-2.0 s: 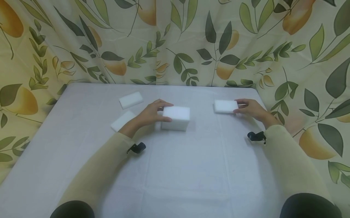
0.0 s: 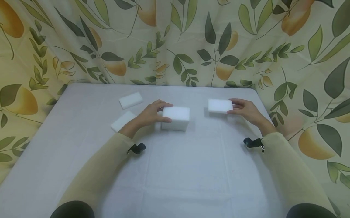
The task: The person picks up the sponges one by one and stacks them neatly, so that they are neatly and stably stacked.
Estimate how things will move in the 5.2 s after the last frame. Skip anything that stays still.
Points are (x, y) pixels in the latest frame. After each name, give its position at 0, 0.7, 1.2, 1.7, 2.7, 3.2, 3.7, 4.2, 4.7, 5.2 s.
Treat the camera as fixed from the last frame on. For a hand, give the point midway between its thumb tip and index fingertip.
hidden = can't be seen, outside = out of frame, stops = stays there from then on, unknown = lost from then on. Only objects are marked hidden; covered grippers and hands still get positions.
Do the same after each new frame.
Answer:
white rectangular sponge: (220, 106) (218, 104) (212, 103) (206, 102) (192, 100) (186, 103) (182, 106) (180, 109) stops
right hand: (234, 105) (233, 103) (227, 102) (221, 100) (208, 100) (202, 102) (198, 106) (196, 109) stops

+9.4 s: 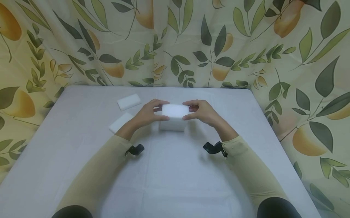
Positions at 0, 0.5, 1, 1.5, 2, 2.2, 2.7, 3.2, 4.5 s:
white rectangular sponge: (121, 122) (121, 122) (121, 122) (121, 122) (121, 122) (121, 122) (123, 123) (124, 123) (132, 116)

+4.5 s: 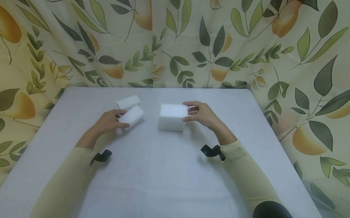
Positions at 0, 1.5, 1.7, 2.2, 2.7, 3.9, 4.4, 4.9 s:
white rectangular sponge: (131, 117) (158, 102) (162, 102) (169, 103) (173, 106) (174, 108) stops
left hand: (134, 118) (160, 102) (163, 102) (170, 103) (175, 104) (177, 107) stops

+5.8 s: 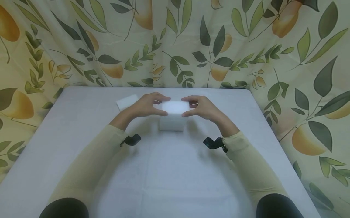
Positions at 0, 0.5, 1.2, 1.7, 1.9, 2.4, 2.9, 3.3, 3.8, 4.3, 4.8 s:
left hand: (175, 106) (173, 107) (173, 107) (173, 107) (171, 106) (148, 100) (132, 98) (131, 100) (132, 102) stops

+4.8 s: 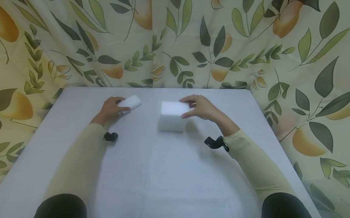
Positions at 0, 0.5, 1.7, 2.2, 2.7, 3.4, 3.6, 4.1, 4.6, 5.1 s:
white rectangular sponge: (130, 103) (133, 104) (142, 102) (145, 97) (151, 96) (160, 97) (164, 98) (170, 100) (175, 103) (176, 105)
left hand: (133, 104) (137, 105) (146, 103) (148, 99) (154, 98) (163, 97) (167, 98) (173, 100) (178, 103) (179, 104)

